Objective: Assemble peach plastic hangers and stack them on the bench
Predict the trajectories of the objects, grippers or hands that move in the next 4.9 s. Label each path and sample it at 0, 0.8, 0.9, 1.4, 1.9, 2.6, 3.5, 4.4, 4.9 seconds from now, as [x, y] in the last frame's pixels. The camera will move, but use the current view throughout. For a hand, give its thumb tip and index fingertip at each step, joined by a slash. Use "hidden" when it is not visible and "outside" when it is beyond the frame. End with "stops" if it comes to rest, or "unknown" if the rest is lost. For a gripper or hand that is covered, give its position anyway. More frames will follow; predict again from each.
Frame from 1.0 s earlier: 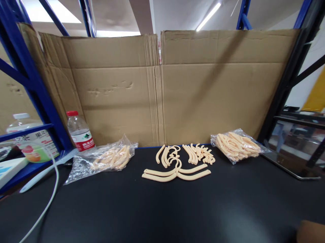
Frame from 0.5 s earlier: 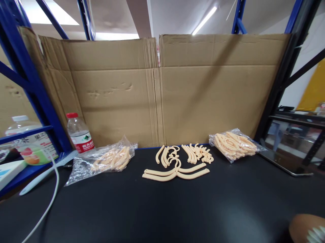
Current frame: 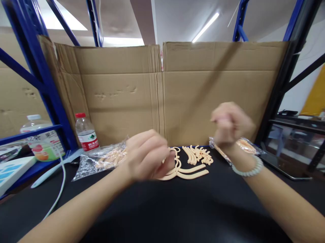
peach plastic hanger arm: [159, 152] [157, 148] [157, 149] [160, 150] [155, 172] [161, 188] [160, 184] [162, 179] [162, 175]
peach plastic hanger hook: [177, 149] [175, 147] [176, 142] [174, 161] [187, 166] [187, 166] [187, 168] [180, 178] [178, 175]
left hand: [170, 150]/[169, 142] [159, 150]/[157, 148] [160, 148]/[158, 147] [169, 156]/[168, 155] [164, 173]/[160, 171] [166, 185]/[166, 185] [168, 183]/[167, 181] [178, 191]/[175, 189] [178, 187]/[175, 186]
right hand: [215, 111]/[205, 116] [176, 151]/[174, 153] [176, 146]/[174, 147] [179, 152]/[176, 154] [182, 168]/[182, 170] [179, 176]/[178, 177] [177, 175]/[177, 178] [182, 160]/[183, 164] [189, 161]/[186, 160]

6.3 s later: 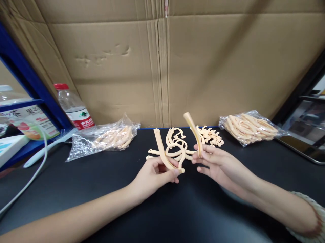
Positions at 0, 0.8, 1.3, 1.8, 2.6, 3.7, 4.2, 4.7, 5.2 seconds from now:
peach plastic hanger arm: [164, 155] [164, 160] [164, 162] [164, 160] [161, 159] [171, 167] [170, 161] stops
peach plastic hanger hook: [182, 155] [184, 163] [179, 164] [183, 161] [187, 143] [190, 147] [190, 144] stops
peach plastic hanger arm: [196, 133] [193, 152] [194, 153] [195, 160] [206, 161] [203, 162] [202, 158] stops
left hand: [184, 173]/[180, 169] [184, 180]/[180, 177] [185, 180]/[182, 179] [184, 179]/[181, 177] [166, 153]/[158, 152] [166, 166]/[169, 169] [163, 165]/[171, 165] [162, 165]/[171, 164] [169, 179]/[178, 184]
right hand: [200, 151]/[196, 149] [187, 172]/[183, 163] [186, 173]/[184, 167] [185, 178]/[187, 176] [211, 163]/[213, 159] [211, 159]/[210, 162] [210, 156]/[211, 159] [210, 154]/[210, 157] [211, 143]/[213, 149]

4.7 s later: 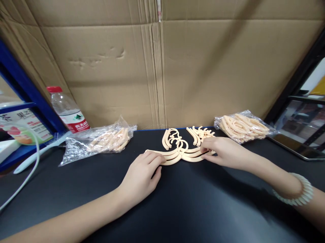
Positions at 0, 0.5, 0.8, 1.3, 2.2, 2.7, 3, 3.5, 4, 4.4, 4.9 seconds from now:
left hand: [158, 166]/[167, 165] [164, 180]/[174, 185] [165, 180]/[174, 186] [167, 182]/[174, 185] [162, 176]/[165, 184] [164, 179]/[167, 184] [161, 179]/[166, 185] [162, 178]/[170, 183] [161, 158]/[163, 158] [164, 132]/[162, 128] [165, 135]/[162, 131]
right hand: [205, 154]/[206, 156] [205, 143]/[208, 149] [207, 139]/[213, 147] [208, 141]/[215, 148] [208, 142]/[216, 149] [208, 141]/[214, 148] [208, 141]/[216, 148] [207, 142]/[214, 149] [193, 133]/[195, 138] [176, 132]/[179, 130] [176, 130]/[179, 129]

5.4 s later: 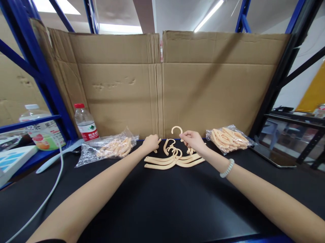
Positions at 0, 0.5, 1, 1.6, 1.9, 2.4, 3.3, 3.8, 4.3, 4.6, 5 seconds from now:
peach plastic hanger arm: [158, 144] [161, 152] [161, 155] [162, 158] [162, 159] [164, 161] [165, 166] [163, 156] [164, 161] stops
peach plastic hanger hook: [178, 130] [187, 141] [184, 147] [182, 151] [181, 151] [181, 152] [184, 155] [183, 153] [181, 158] [178, 160] [177, 159]
left hand: [161, 141]/[159, 138] [168, 157]/[163, 157] [165, 163]/[162, 160] [166, 166]/[163, 163] [166, 167]/[164, 164] [168, 169]/[169, 167] [170, 175]/[170, 172] [168, 161]/[163, 160] [179, 176]/[176, 173] [178, 176]/[177, 176] [179, 172]/[176, 173]
right hand: [178, 133]/[182, 139] [184, 153]/[184, 158] [182, 158]/[181, 162] [181, 162]/[180, 166] [181, 163]/[181, 167] [180, 164]/[183, 169] [181, 165]/[185, 172] [179, 166]/[182, 170] [176, 171]/[180, 173] [190, 148]/[191, 149] [189, 151]/[186, 150]

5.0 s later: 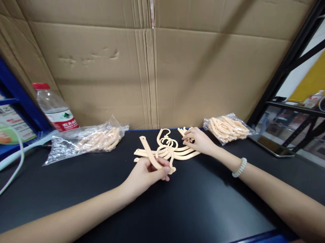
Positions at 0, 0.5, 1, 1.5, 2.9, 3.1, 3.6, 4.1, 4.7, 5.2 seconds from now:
peach plastic hanger arm: [152, 159] [151, 158] [149, 158] [149, 158] [144, 162] [143, 162] [142, 163] [141, 165] [137, 155] [149, 164]
peach plastic hanger hook: [172, 155] [171, 154] [169, 154] [172, 156] [170, 156] [171, 160] [171, 159] [171, 152] [158, 138] [174, 148]
peach plastic hanger arm: [183, 134] [190, 132] [189, 136] [173, 140] [179, 147] [180, 148] [179, 147] [176, 149] [186, 150] [188, 163]
left hand: [173, 169]/[170, 169] [173, 168]/[169, 169] [171, 166]/[165, 165] [170, 166]/[166, 167] [170, 170]/[168, 169] [170, 172]/[170, 170] [171, 173]/[171, 171] [171, 168]/[171, 168] [163, 157]/[160, 158] [146, 162]/[143, 162]
right hand: [185, 142]/[182, 141] [188, 130]/[184, 132] [202, 123]/[199, 127] [186, 143]/[185, 146] [173, 165]/[172, 164] [173, 166]/[171, 165] [171, 167]/[171, 166] [171, 168]/[172, 167] [184, 152]/[185, 151] [194, 162]/[198, 160]

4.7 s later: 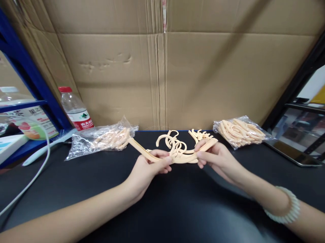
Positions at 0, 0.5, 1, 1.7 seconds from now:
peach plastic hanger arm: [148, 155] [159, 164] [161, 165] [161, 161]
peach plastic hanger hook: [169, 140] [183, 150] [185, 146] [185, 144]
peach plastic hanger arm: [199, 153] [199, 166] [198, 165] [197, 161]
left hand: [174, 158]/[170, 159] [156, 163]/[153, 162] [157, 162]/[156, 165] [157, 159]/[155, 160]
right hand: [195, 154]/[196, 153] [204, 166]/[209, 164] [203, 164]/[206, 164] [203, 160]/[206, 158]

